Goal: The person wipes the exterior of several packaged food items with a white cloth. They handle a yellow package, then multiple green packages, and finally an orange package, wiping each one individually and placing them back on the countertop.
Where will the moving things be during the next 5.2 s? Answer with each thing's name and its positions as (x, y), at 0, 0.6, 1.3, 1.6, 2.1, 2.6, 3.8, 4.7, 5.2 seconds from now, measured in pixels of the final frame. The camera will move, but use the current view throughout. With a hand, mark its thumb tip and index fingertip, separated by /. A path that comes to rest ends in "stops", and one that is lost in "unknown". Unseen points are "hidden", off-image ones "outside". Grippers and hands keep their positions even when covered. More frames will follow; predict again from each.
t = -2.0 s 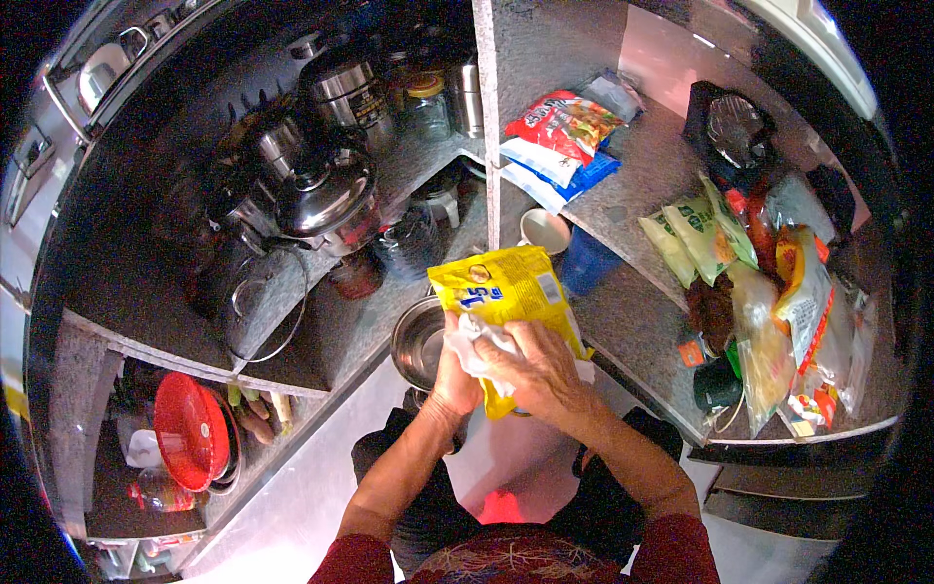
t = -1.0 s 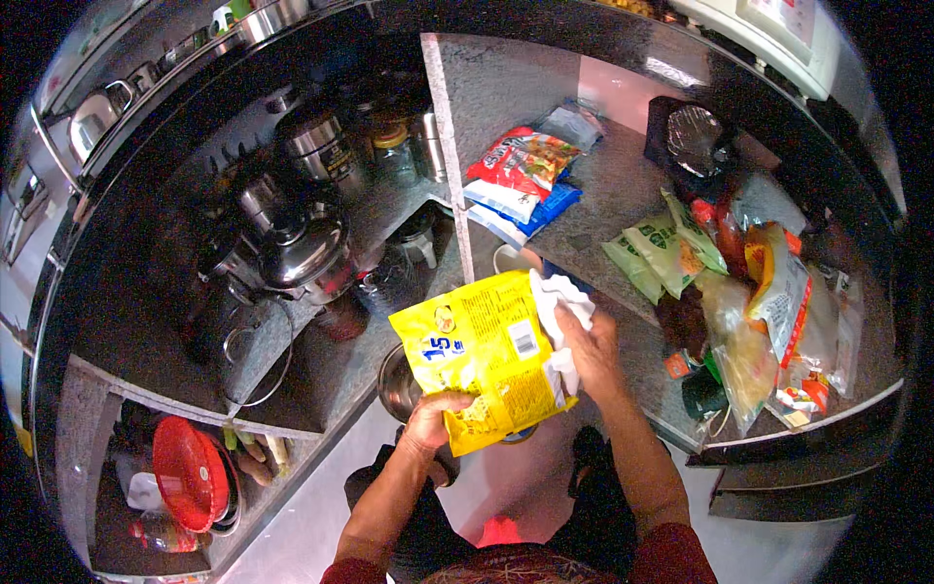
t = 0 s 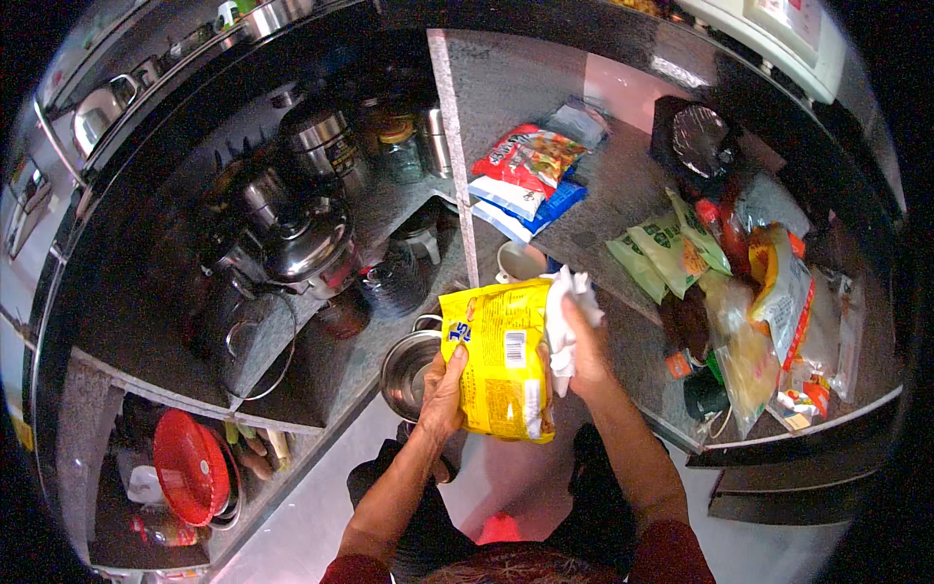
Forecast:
yellow noodle packet: (499, 359) (506, 377) (471, 343) (487, 367) (497, 405) (505, 386) (506, 372) (517, 396) (498, 394)
white cloth: (566, 321) (562, 306) (532, 418) (529, 371) (552, 339) (522, 357) (516, 310) (513, 336) (527, 356)
left hand: (462, 351)/(469, 342) (464, 360)/(499, 364) (433, 333)/(473, 325) (468, 345)/(501, 346) (535, 395)/(539, 376) (520, 412)/(503, 366) (510, 394)/(500, 366) (512, 420)/(510, 386) (490, 423)/(490, 392)
right hand: (563, 301)/(551, 290) (560, 299)/(565, 282) (542, 428)/(519, 417) (525, 378)/(519, 360) (540, 337)/(540, 309) (521, 350)/(518, 335) (528, 325)/(518, 308) (503, 354)/(494, 321) (517, 363)/(517, 337)

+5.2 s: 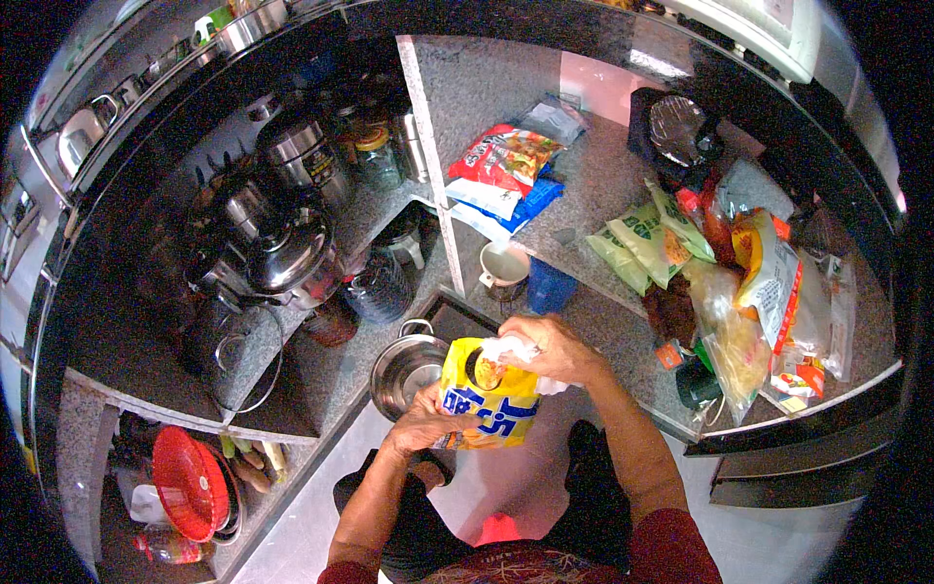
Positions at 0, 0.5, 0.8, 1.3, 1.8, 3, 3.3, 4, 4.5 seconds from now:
yellow noodle packet: (487, 394) (464, 370) (466, 372) (481, 370) (463, 353) (468, 352) (476, 361) (475, 363) (444, 322)
white cloth: (514, 355) (553, 334) (541, 337) (563, 310) (524, 338) (481, 351) (475, 335) (455, 321) (435, 385)
left hand: (480, 423)/(479, 393) (454, 401)/(447, 366) (457, 404)/(454, 370) (466, 403)/(465, 375) (459, 392)/(455, 360) (475, 392)/(471, 371) (484, 394)/(478, 374) (463, 367)/(473, 358) (413, 349)/(433, 335)
right hand: (504, 362)/(503, 337) (550, 295)/(543, 284) (517, 325)/(516, 301) (556, 282)/(553, 277) (510, 322)/(525, 288) (478, 365)/(465, 339) (477, 342)/(466, 326) (468, 344)/(462, 312) (456, 403)/(439, 380)

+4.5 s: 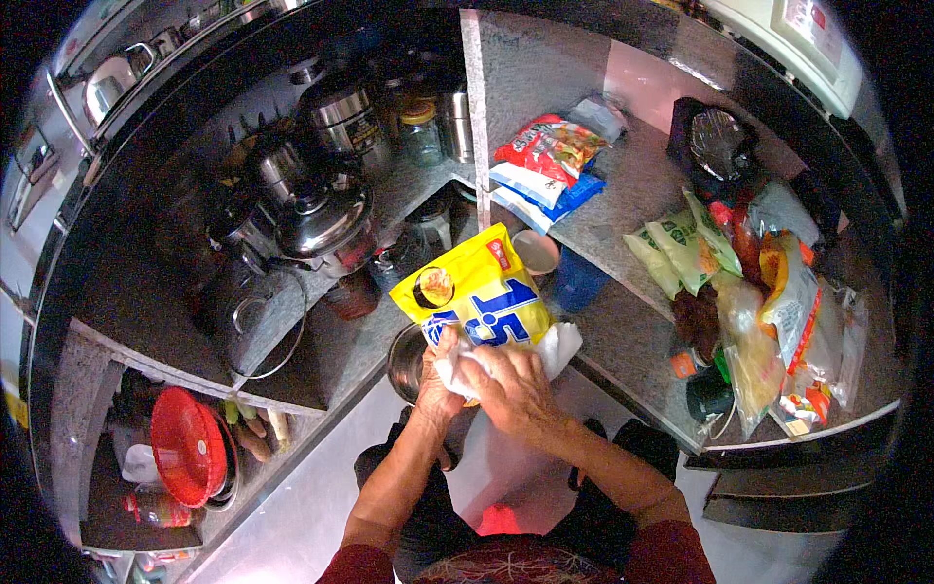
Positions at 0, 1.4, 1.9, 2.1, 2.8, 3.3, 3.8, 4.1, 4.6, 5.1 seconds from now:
yellow noodle packet: (477, 304) (485, 323) (511, 335) (495, 325) (512, 290) (460, 304) (491, 320) (503, 348) (516, 343) (503, 345)
white cloth: (464, 366) (531, 289) (579, 316) (574, 396) (519, 362) (480, 337) (472, 320) (531, 264) (463, 322) (496, 293)
left hand: (444, 328)/(464, 316) (462, 334)/(481, 325) (469, 343)/(488, 338) (448, 333)/(473, 328) (478, 342)/(449, 312) (462, 331)/(466, 313) (494, 368)/(485, 335) (511, 385)/(508, 352) (508, 384)/(500, 348) (507, 379)/(503, 346)
right hand: (482, 387)/(470, 362) (547, 320)/(551, 283) (556, 306)/(548, 274) (527, 352)/(522, 312) (518, 353)/(532, 312) (493, 381)/(489, 343) (489, 362)/(482, 320) (538, 310)/(538, 269) (488, 354)/(475, 322) (517, 333)/(510, 299)

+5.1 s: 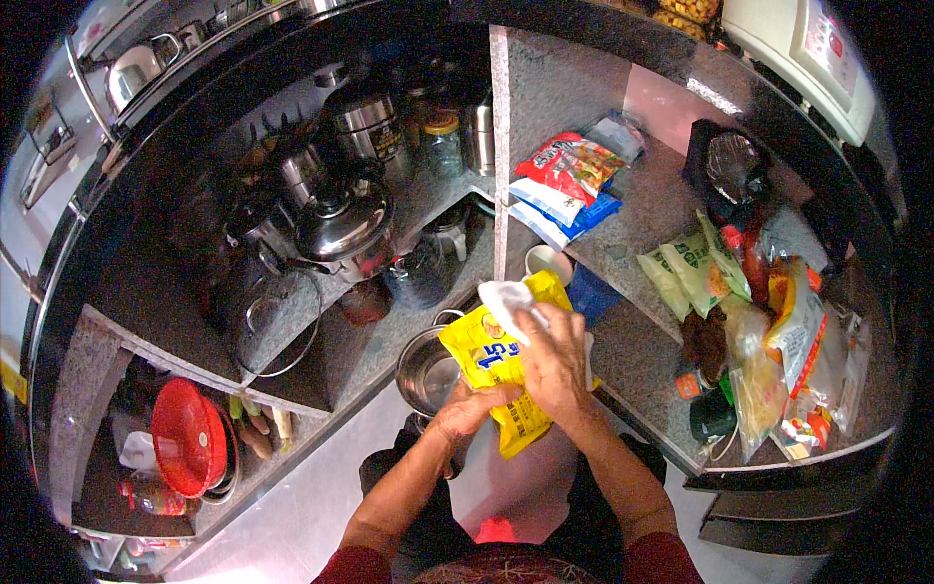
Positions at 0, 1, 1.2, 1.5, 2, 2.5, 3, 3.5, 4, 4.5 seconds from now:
yellow noodle packet: (514, 358) (492, 334) (492, 320) (489, 342) (487, 339) (483, 331) (472, 317) (468, 326) (466, 324) (487, 317)
white cloth: (511, 307) (490, 322) (464, 369) (526, 296) (567, 342) (550, 302) (470, 399) (555, 314) (536, 336) (484, 370)
left hand: (516, 392)/(514, 359) (460, 345)/(487, 328) (422, 336)/(472, 318) (427, 337)/(479, 320) (460, 349)/(474, 328) (452, 338)/(475, 315) (431, 330)/(458, 310) (466, 345)/(466, 317) (456, 343)/(458, 317) (466, 341)/(483, 333)
right hand: (529, 347)/(524, 313) (513, 368)/(504, 336) (489, 402)/(466, 382) (550, 336)/(540, 306) (570, 344)/(573, 337) (562, 344)/(560, 306) (517, 414)/(503, 393) (555, 364)/(554, 324) (549, 369)/(540, 351) (503, 398)/(488, 375)

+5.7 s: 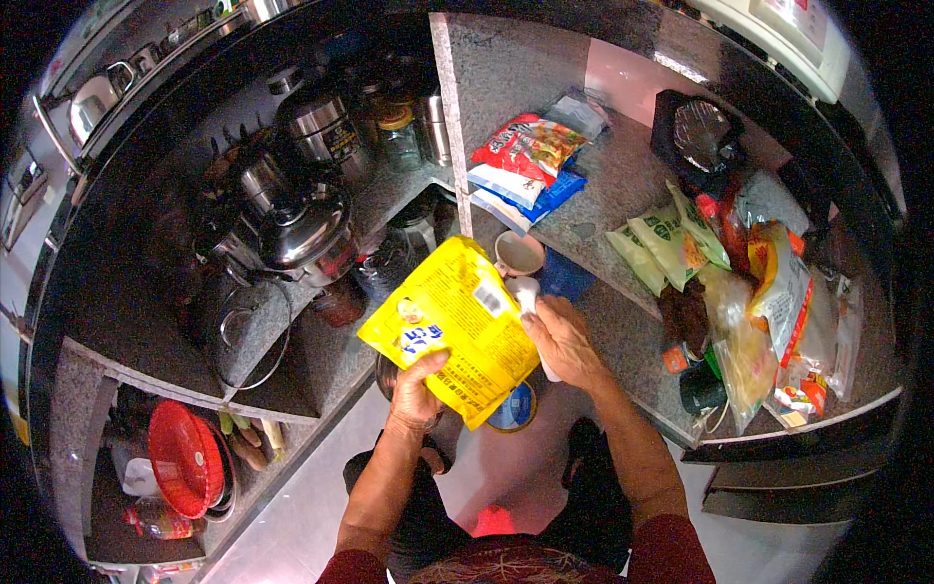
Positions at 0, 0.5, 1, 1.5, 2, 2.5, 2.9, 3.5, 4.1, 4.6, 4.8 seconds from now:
yellow noodle packet: (454, 328) (462, 315) (494, 290) (460, 308) (485, 319) (541, 254) (558, 125) (533, 133) stops
white cloth: (530, 310) (530, 392) (542, 288) (481, 389) (569, 384) (562, 362) (566, 206) (599, 163) (581, 173) (596, 245) (579, 302)
left hand: (444, 359)/(445, 329) (437, 344)/(441, 317) (447, 326)/(463, 310) (440, 344)/(449, 317) (447, 347)/(462, 317) (415, 334)/(471, 303) (418, 336)/(465, 300) (428, 331)/(468, 310) (426, 325)/(459, 306) (435, 321)/(463, 310) (445, 324)/(465, 315)
right hand: (528, 320)/(532, 315) (530, 338)/(520, 314) (511, 340)/(526, 304) (503, 406)/(493, 387) (536, 361)/(532, 328) (582, 302)/(582, 270) (577, 147)/(577, 140) (546, 139)/(551, 125) (511, 134)/(500, 121) (602, 213)/(599, 218) (583, 279)/(589, 282)

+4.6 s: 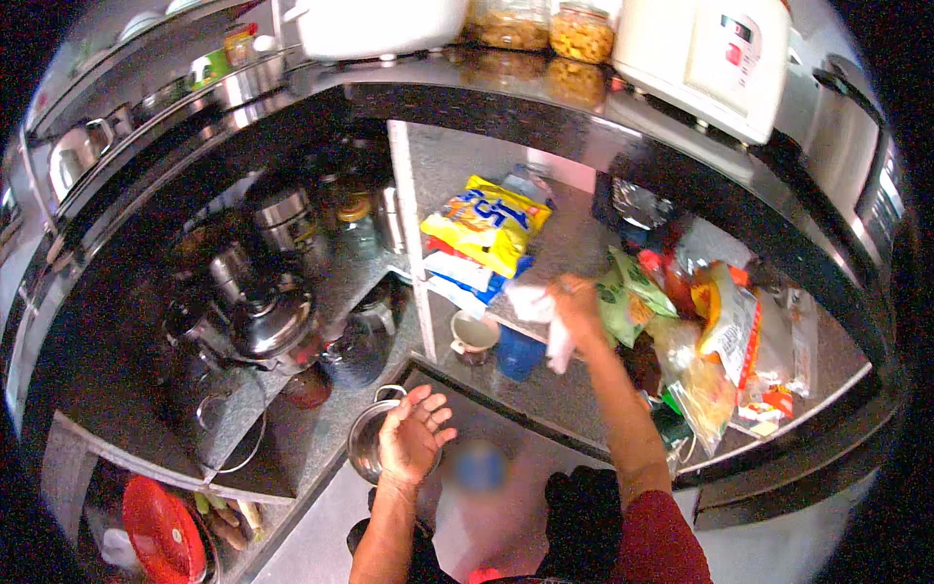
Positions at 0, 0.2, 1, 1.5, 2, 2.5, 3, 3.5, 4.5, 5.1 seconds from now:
white cloth: (541, 315) (531, 369) (649, 290) (559, 420) (512, 392) (467, 347) (447, 369) (469, 412) (435, 376) (450, 380)
light green noodle packet: (641, 283) (641, 283) (650, 248) (463, 401) (431, 407) (450, 418) (458, 419) (477, 408) (439, 415) (414, 403)
left hand: (400, 403)/(425, 391) (410, 405)/(427, 395) (441, 406)/(448, 398) (432, 416)/(466, 386) (433, 430)/(437, 402) (457, 447)/(459, 409) (465, 443)/(458, 409) (475, 449)/(473, 426) (422, 410)/(444, 397) (399, 404)/(417, 386)
right hand: (544, 286)/(542, 291) (532, 348)/(538, 350) (661, 266)/(666, 271) (508, 437)/(496, 413) (517, 390)/(519, 357) (484, 378)/(472, 350) (442, 429)/(427, 403) (438, 444)/(422, 433) (461, 408)/(447, 383) (469, 423)/(459, 392)

